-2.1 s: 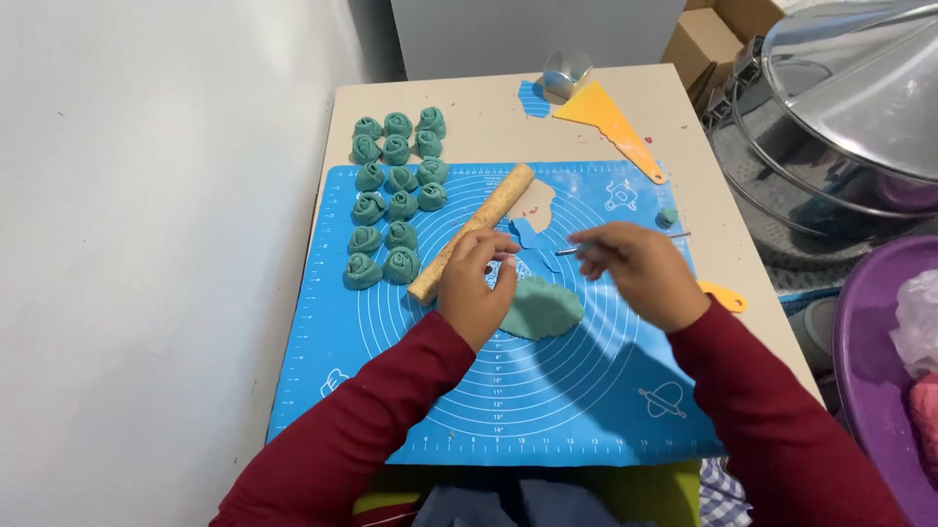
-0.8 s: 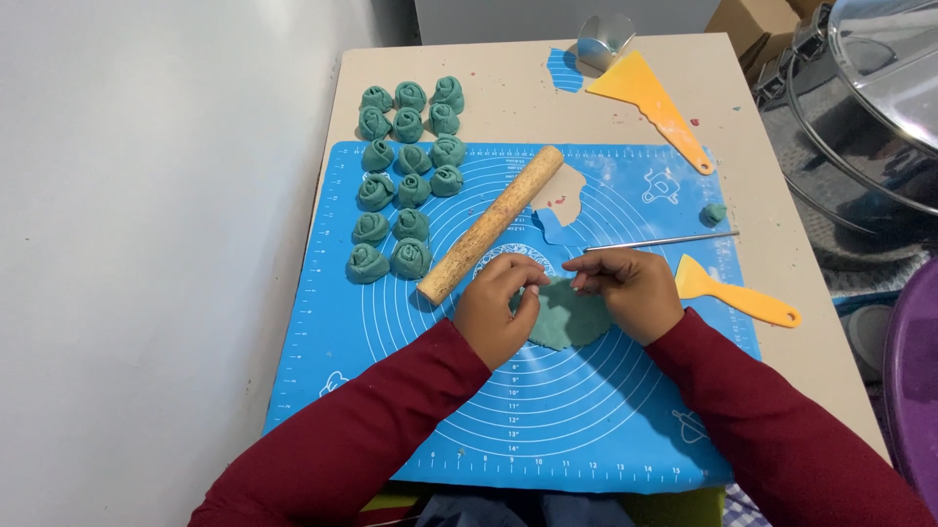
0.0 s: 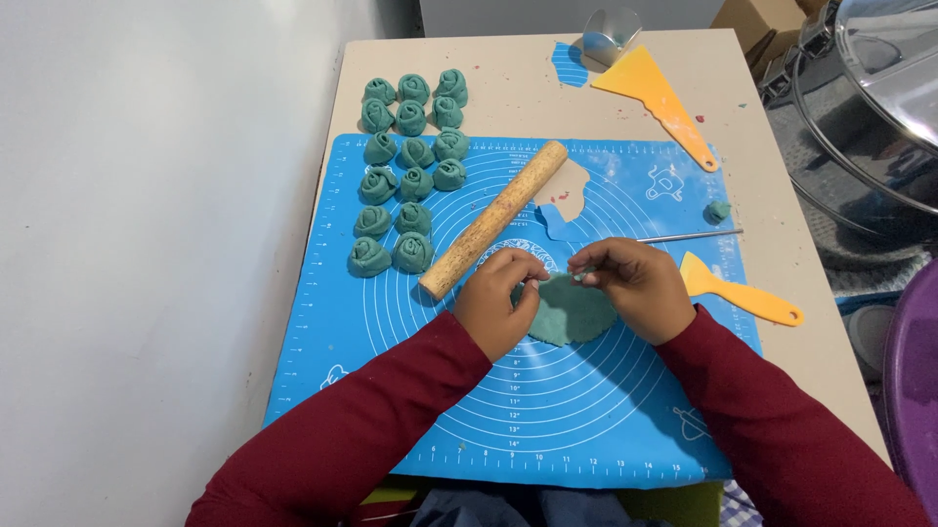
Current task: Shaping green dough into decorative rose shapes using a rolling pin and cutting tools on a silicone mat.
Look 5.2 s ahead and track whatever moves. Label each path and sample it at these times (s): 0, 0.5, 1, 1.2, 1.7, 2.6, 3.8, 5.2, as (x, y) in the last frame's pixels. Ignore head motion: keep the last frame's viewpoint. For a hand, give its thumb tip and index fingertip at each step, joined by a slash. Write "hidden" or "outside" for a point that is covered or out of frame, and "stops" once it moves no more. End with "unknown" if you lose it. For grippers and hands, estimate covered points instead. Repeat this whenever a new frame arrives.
right hand: (585, 273)/(571, 262) (595, 261)/(569, 254) (596, 265)/(575, 265) (609, 260)/(582, 265) (591, 264)/(573, 250) (586, 260)/(576, 257) (580, 279)/(573, 262) (603, 263)/(582, 264)

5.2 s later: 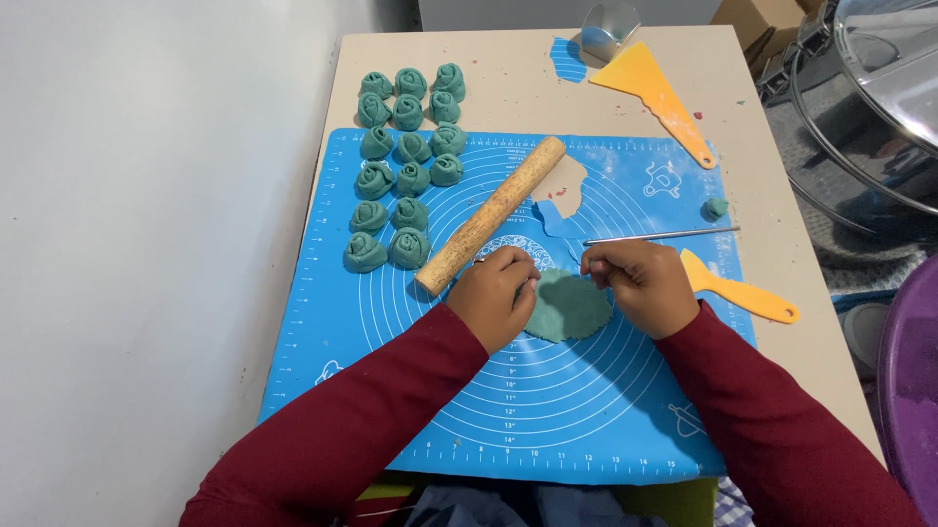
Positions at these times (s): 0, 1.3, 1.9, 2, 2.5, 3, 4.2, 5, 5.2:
small yellow scraper: (734, 291) (734, 291) (734, 291) (734, 291) (734, 291) (734, 291) (726, 291) (704, 237) (623, 250)
tiny green dough ball: hidden (591, 251) hidden hidden hidden hidden (560, 306) stops
left hand: (531, 281)/(535, 280) (533, 282)/(538, 281) (532, 282)/(538, 281) (533, 281)/(537, 281) (532, 282)/(536, 282) (534, 284)/(537, 282) (544, 311)/(569, 292) (557, 309)/(561, 297) (551, 305)/(555, 302)
right hand: (600, 259)/(579, 260) (599, 254)/(574, 229) (587, 264)/(574, 268) (584, 269)/(566, 274) (566, 300)/(558, 299) (570, 305)/(559, 304) (747, 304)/(759, 275) (712, 239)/(712, 222) (628, 233)/(637, 233)

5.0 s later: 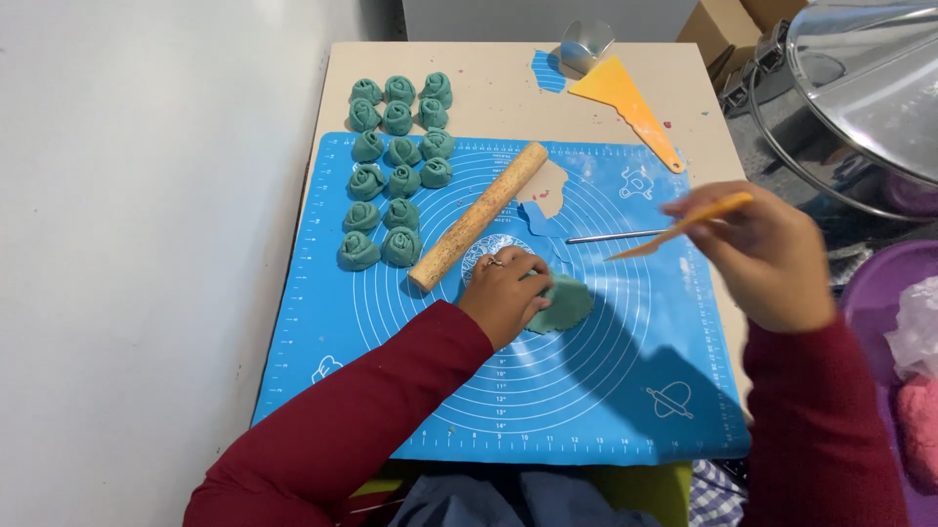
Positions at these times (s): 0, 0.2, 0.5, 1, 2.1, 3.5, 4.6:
small yellow scraper: (679, 228) (607, 243) (599, 262) (597, 272) (638, 244) (565, 248) (555, 273)
left hand: (545, 302)/(548, 291) (539, 299)/(543, 296) (539, 299)/(545, 295) (534, 302)/(544, 296) (528, 288)/(538, 279) (535, 300)/(538, 304) (508, 321)/(489, 301)
right hand: (686, 231)/(685, 216) (611, 228)/(619, 228) (596, 255)/(603, 254) (592, 278)/(588, 270) (630, 245)/(620, 243) (556, 254)/(563, 234) (567, 271)/(554, 271)

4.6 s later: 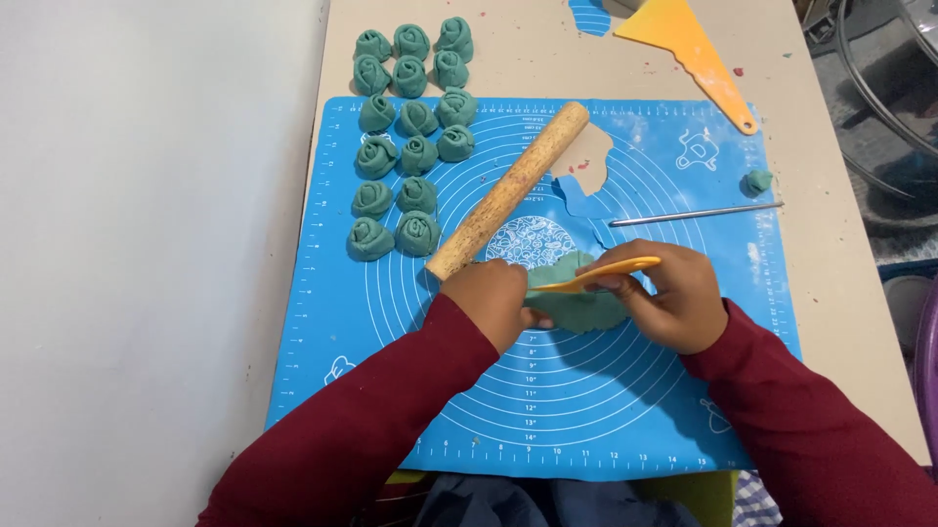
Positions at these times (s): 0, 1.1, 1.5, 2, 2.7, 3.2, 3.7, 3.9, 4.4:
small yellow scraper: (594, 274) (551, 276) (545, 291) (538, 294) (666, 243) (650, 302) (642, 306) (633, 310) (625, 315)
left hand: (535, 320)/(514, 295) (507, 322)/(499, 309) (503, 324)/(500, 312) (471, 321)/(474, 310) (545, 312)/(537, 292) (553, 298)/(582, 291) (573, 293)/(579, 290) stops
right hand: (608, 270)/(592, 270) (563, 266)/(559, 273) (546, 282)/(538, 295) (542, 292)/(530, 300) (683, 243)/(682, 228) (665, 310)/(660, 290) (648, 315)/(642, 299) (633, 322)/(630, 306) (627, 321)/(617, 313)

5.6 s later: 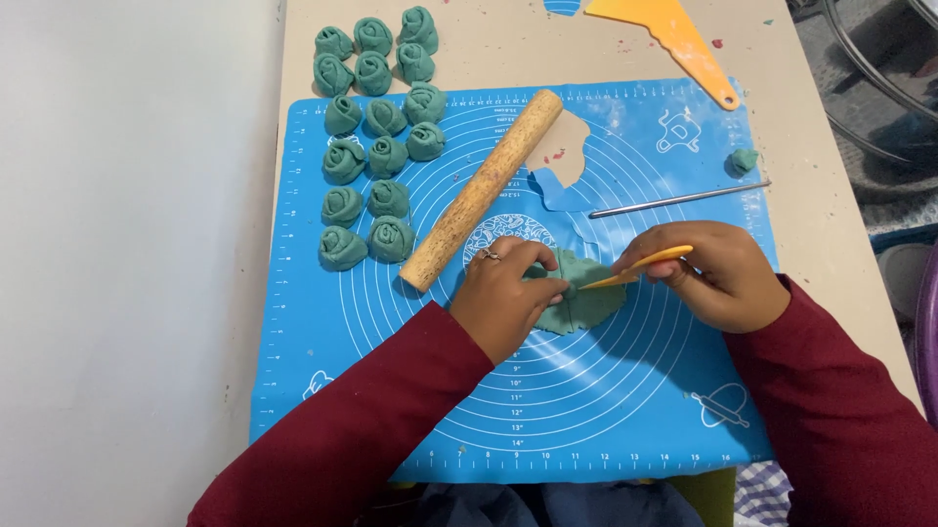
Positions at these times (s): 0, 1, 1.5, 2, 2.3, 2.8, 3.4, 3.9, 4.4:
small yellow scraper: (635, 269) (654, 250) (623, 225) (606, 237) (598, 229) (580, 293) (575, 286) (524, 281) (515, 288)
left hand: (554, 294)/(562, 289) (557, 298)/(561, 289) (545, 298)/(534, 276) (543, 298)/(528, 274) (536, 297)/(527, 275) (506, 266)/(501, 253) (508, 275)/(500, 253) (507, 272)/(497, 244) (502, 270)/(496, 241)
right hand: (653, 267)/(623, 263) (658, 241)/(645, 257) (633, 226)/(622, 192) (604, 244)/(606, 217) (593, 240)/(602, 218) (599, 288)/(576, 285) (596, 276)/(579, 279) (533, 272)/(521, 271) (517, 281)/(506, 288)

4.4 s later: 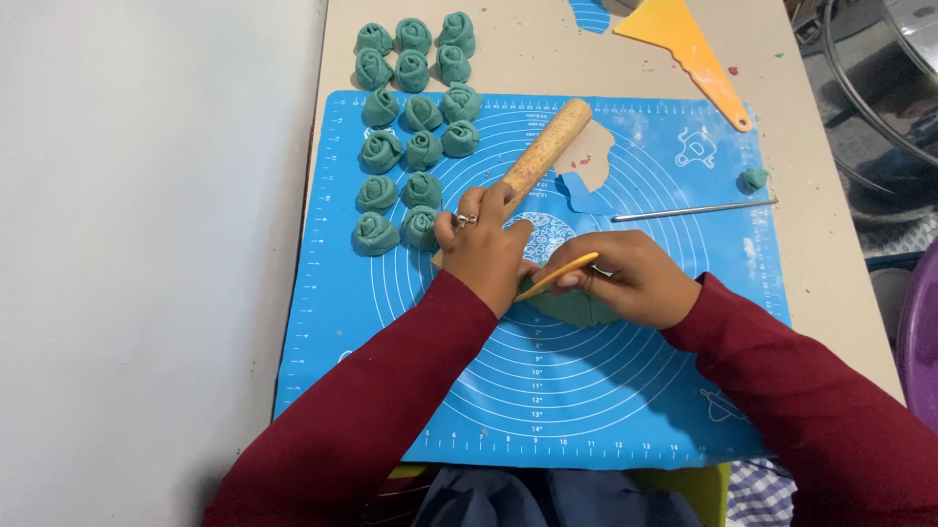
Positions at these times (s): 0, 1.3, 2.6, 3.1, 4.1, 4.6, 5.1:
small yellow scraper: (557, 275) (652, 309) (725, 296) (755, 292) stops
left hand: (527, 264)/(524, 237) (566, 307)/(568, 280) (556, 281)/(555, 265) (557, 280)/(556, 259) (582, 285)/(594, 223) (576, 280)/(589, 250) (576, 285)/(572, 283)
right hand: (556, 270)/(545, 276) (665, 321)/(655, 304) (735, 294)/(743, 276) (615, 267)/(615, 252) (612, 272)/(601, 250) (600, 297)/(592, 273) (599, 290)/(593, 273)

